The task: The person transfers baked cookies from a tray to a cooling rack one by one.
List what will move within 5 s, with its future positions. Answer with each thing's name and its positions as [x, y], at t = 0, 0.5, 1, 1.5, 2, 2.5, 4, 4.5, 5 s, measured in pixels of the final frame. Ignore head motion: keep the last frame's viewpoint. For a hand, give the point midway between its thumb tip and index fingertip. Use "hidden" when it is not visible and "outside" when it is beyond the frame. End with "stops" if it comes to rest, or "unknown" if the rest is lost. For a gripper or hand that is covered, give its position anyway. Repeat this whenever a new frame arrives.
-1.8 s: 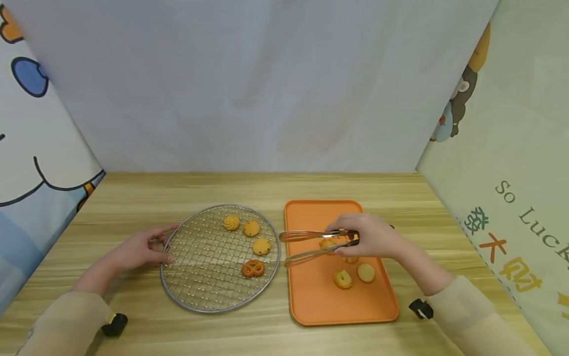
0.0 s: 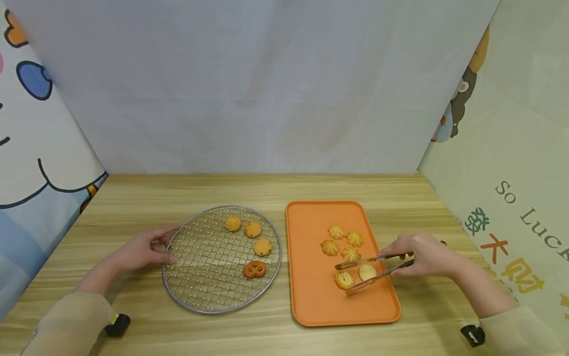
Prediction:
metal tongs: [386, 264] [385, 265] [384, 264] [382, 259] [371, 248] [352, 235] [287, 220] [275, 227] [274, 233]
ring-shaped butter cookie: [344, 280] [343, 279] [343, 279] [341, 275] [330, 264] [312, 254] [249, 235] [239, 244] [238, 251]
right hand: [376, 260] [374, 261] [373, 261] [372, 256] [362, 245] [346, 233] [284, 218] [273, 225] [271, 230]

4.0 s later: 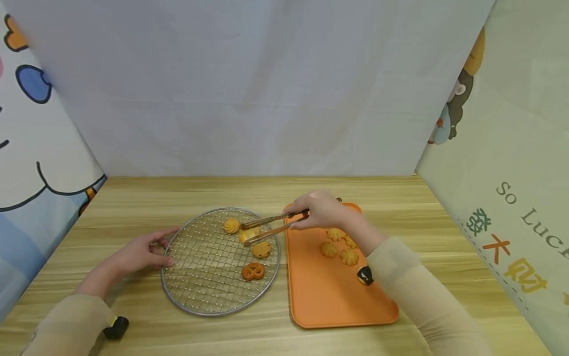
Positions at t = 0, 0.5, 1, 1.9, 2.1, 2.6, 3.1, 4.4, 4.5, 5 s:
metal tongs: [286, 222] [274, 229] [273, 234] [282, 228] [283, 228] [291, 221] [317, 212] [368, 234] [369, 236] [370, 242]
ring-shaped butter cookie: [248, 236] [237, 246] [237, 253] stops
right hand: [283, 220] [272, 227] [269, 231] [278, 227] [279, 225] [289, 218] [313, 211] [357, 233] [358, 235] [359, 240]

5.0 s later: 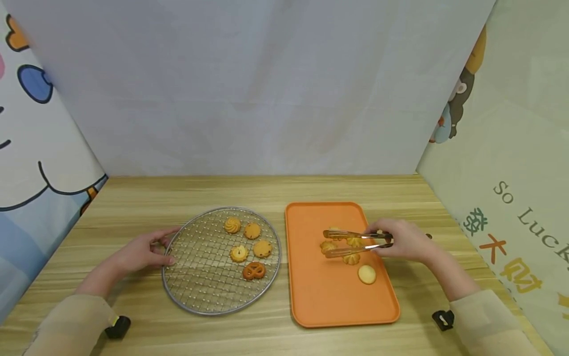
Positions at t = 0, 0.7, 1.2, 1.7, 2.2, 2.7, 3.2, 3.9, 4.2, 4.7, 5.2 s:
metal tongs: [371, 241] [370, 241] [370, 242] [368, 239] [362, 230] [345, 217] [320, 213] [286, 232] [277, 239] [268, 250] [264, 256]
golden swirl cookie: [329, 247] [329, 247] [328, 247] [326, 247] [319, 238] [300, 228] [275, 226] [244, 249] [235, 258] [229, 270] [227, 277]
right hand: [360, 239] [358, 239] [358, 239] [356, 237] [351, 229] [336, 219] [314, 213] [283, 229] [274, 237] [265, 247] [261, 252]

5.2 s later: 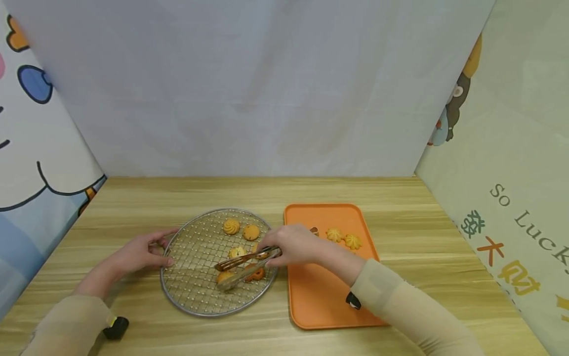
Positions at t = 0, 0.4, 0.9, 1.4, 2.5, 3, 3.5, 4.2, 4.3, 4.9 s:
metal tongs: [263, 257] [264, 257] [272, 249] [289, 241] [347, 221] [369, 222] [375, 225] stops
right hand: [260, 253] [260, 254] [267, 246] [286, 239] [336, 222] [357, 222] [363, 225] stops

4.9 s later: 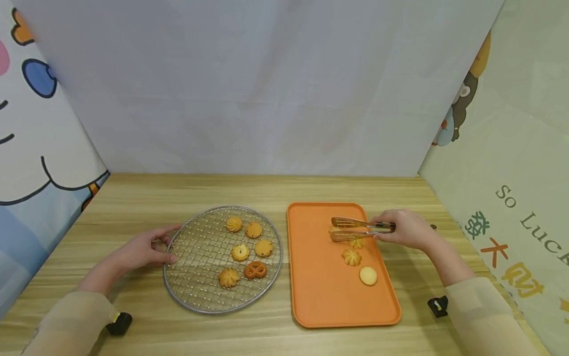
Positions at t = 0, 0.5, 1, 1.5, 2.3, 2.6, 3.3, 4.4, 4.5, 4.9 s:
metal tongs: [377, 229] [376, 230] [374, 227] [371, 217] [350, 198] [331, 195] [280, 211] [253, 227] [251, 227] [247, 230]
golden swirl cookie: [337, 232] [336, 232] [335, 229] [331, 219] [302, 202] [284, 201] [235, 221] [222, 236] [218, 236] [211, 241]
right hand: [363, 228] [363, 228] [361, 225] [357, 217] [339, 199] [323, 197] [276, 210] [250, 225] [248, 226] [244, 227]

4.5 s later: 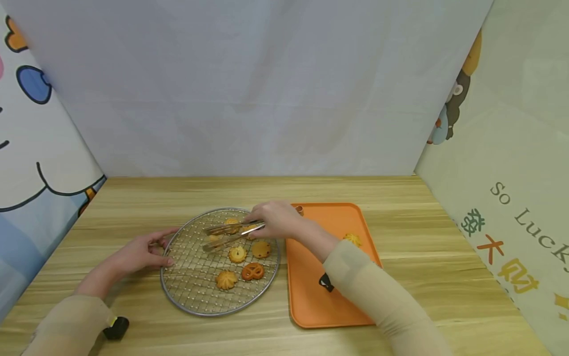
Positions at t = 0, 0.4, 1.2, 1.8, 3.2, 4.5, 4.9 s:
metal tongs: [248, 228] [244, 231] [245, 228] [259, 222] [328, 209] [390, 232] [395, 236]
right hand: [245, 227] [241, 229] [244, 227] [256, 221] [321, 210] [375, 230] [380, 234]

